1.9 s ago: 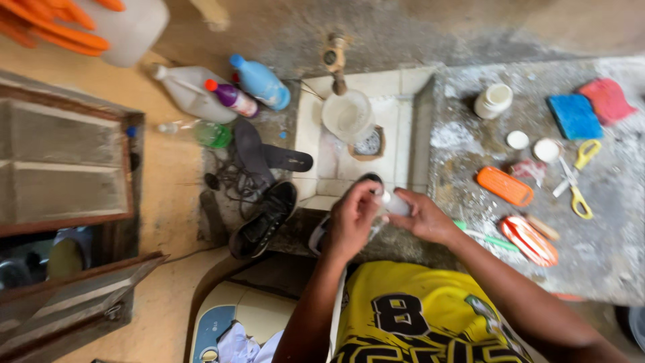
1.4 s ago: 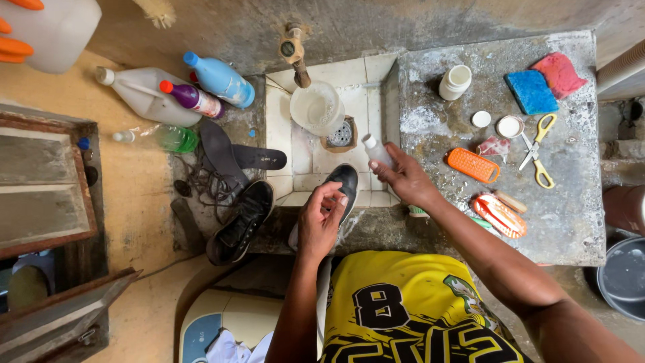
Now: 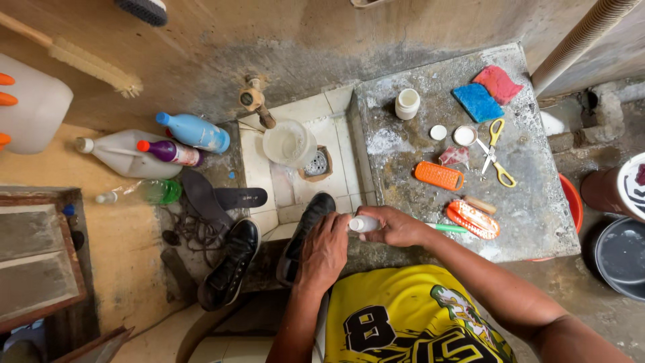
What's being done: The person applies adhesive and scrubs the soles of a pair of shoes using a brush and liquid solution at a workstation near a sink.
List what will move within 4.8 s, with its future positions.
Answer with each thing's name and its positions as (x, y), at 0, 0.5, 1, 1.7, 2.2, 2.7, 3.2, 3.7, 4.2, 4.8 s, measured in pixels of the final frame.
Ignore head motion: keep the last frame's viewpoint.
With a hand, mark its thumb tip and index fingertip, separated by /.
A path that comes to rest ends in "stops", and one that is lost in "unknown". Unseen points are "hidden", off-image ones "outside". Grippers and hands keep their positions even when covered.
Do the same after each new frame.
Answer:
small translucent plastic bottle: (366, 224) (364, 224) (376, 220) (377, 220) (375, 223) (379, 225) (382, 218) (412, 220) (395, 218) (362, 195)
small white bottle cap: (355, 224) (359, 222) (363, 221) (367, 219) (362, 223) (367, 224) (359, 271) (327, 284) (352, 260) (378, 236)
left hand: (349, 228)/(348, 217) (364, 221)/(346, 236) (373, 231)/(363, 213) (372, 226)/(358, 204) (366, 229)/(364, 211) (369, 230)/(368, 215) (360, 202)/(367, 203) (324, 283)/(321, 279) (340, 278)/(334, 269) (381, 243)/(376, 224)
right hand: (363, 238)/(360, 224) (366, 239)/(361, 222) (374, 235)/(373, 220) (374, 233)/(373, 220) (369, 237)/(370, 222) (374, 236)/(374, 221) (372, 231)/(377, 223) (396, 231)/(404, 226) (379, 229)/(381, 220) (345, 212)/(345, 196)

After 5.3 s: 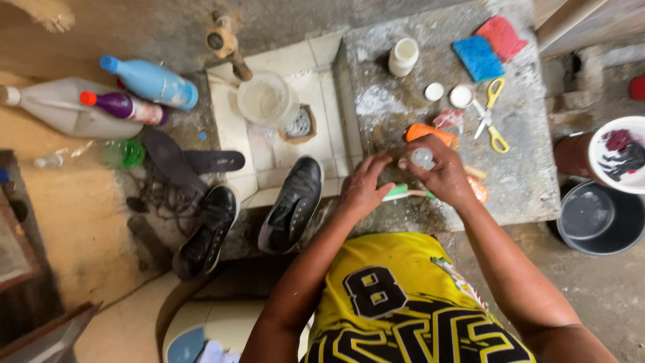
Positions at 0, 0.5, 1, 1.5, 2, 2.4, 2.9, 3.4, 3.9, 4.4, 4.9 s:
small translucent plastic bottle: (421, 158) (373, 150) (292, 135) (368, 159) (413, 140) (419, 137) (398, 136) (390, 134) (390, 134) (390, 134) (395, 117)
black sneaker with white sole: (291, 205) (297, 199) (300, 190) (305, 188) (296, 198) (299, 209) (297, 210) (292, 212) (276, 229) stops
green and white scrub brush: (408, 193) (408, 193) (408, 193) (408, 193) (408, 193) (408, 193) (408, 193) (406, 186) (344, 168) (321, 186) (340, 169)
left hand: (392, 186)/(388, 158) (273, 234)/(270, 231) (286, 212)/(280, 213) (283, 184)/(292, 179) (262, 202)/(284, 189) (273, 204)/(295, 194) (273, 208)/(293, 195) (284, 233)/(273, 249) (311, 190)/(311, 176) (308, 163)/(325, 151) (333, 142)/(349, 139)
right hand: (404, 166)/(407, 150) (375, 159)/(368, 141) (292, 146)/(288, 125) (359, 173)/(361, 159) (397, 151)/(404, 140) (403, 145)/(416, 128) (384, 147)/(396, 124) (417, 197)/(420, 182) (359, 183)/(356, 170) (393, 166)/(409, 139) (387, 122)/(398, 107)

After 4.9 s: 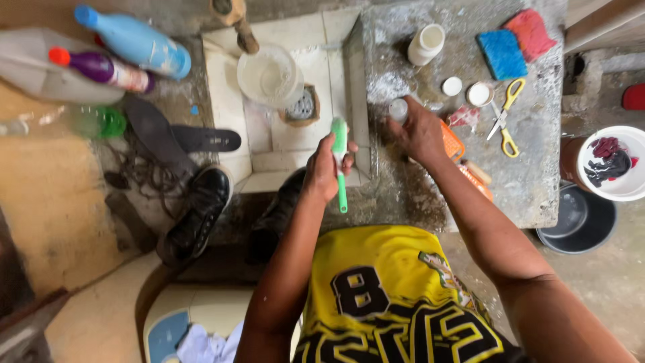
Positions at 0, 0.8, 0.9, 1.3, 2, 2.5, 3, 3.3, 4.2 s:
small translucent plastic bottle: (398, 110) (379, 103) (375, 104) (386, 107) (409, 142) (385, 138) stops
black sneaker with white sole: (276, 217) (276, 217) (276, 217) (276, 217) (276, 217) (276, 217) (276, 217) (264, 213) (285, 205)
green and white scrub brush: (340, 161) (350, 165) (350, 167) (351, 172) (344, 170) (336, 171) (261, 84) (270, 144) (296, 193)
left hand: (333, 132)/(349, 129) (348, 136)/(360, 114) (344, 135)/(362, 116) (345, 138)/(363, 120) (326, 152)/(337, 129) (322, 156)/(326, 131) (243, 253)/(253, 245) (226, 217)/(260, 206) (241, 203)/(283, 185)
right hand: (391, 115)/(403, 99) (400, 105)/(376, 77) (397, 104)/(374, 77) (385, 118)/(378, 91) (393, 152)/(404, 133) (357, 197)/(357, 173) (277, 85)/(284, 87) (296, 153)/(293, 145) (326, 190)/(300, 180)

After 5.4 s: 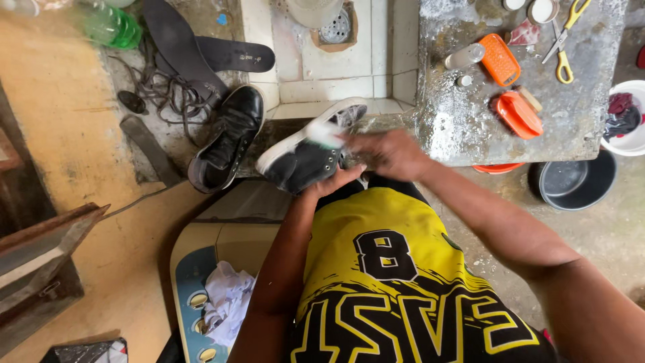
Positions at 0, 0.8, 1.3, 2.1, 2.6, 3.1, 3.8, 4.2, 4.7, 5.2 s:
black sneaker with white sole: (306, 151) (323, 154) (320, 154) (323, 150) (321, 147) (318, 136) (340, 132) (337, 133) (336, 129) (329, 125)
green and white scrub brush: (334, 138) (373, 132) (364, 124) (327, 149) (385, 112) (338, 158) (377, 77) (351, 100) (361, 66) (355, 135)
left hand: (365, 168)/(349, 136) (370, 175)/(349, 137) (371, 170)/(350, 135) (371, 168)/(349, 136) (370, 165)/(347, 134) (371, 160)/(348, 129) (303, 118)/(337, 116) (301, 113)/(343, 116) (287, 110)/(334, 110) (277, 96)/(330, 96)
right hand: (366, 153)/(354, 142) (379, 182)/(372, 147) (388, 166)/(372, 145) (375, 167)/(356, 158) (386, 154)/(370, 127) (379, 163)/(357, 149) (391, 122)/(382, 85) (372, 135)/(356, 101) (370, 109)/(365, 78) (387, 147)/(357, 128)

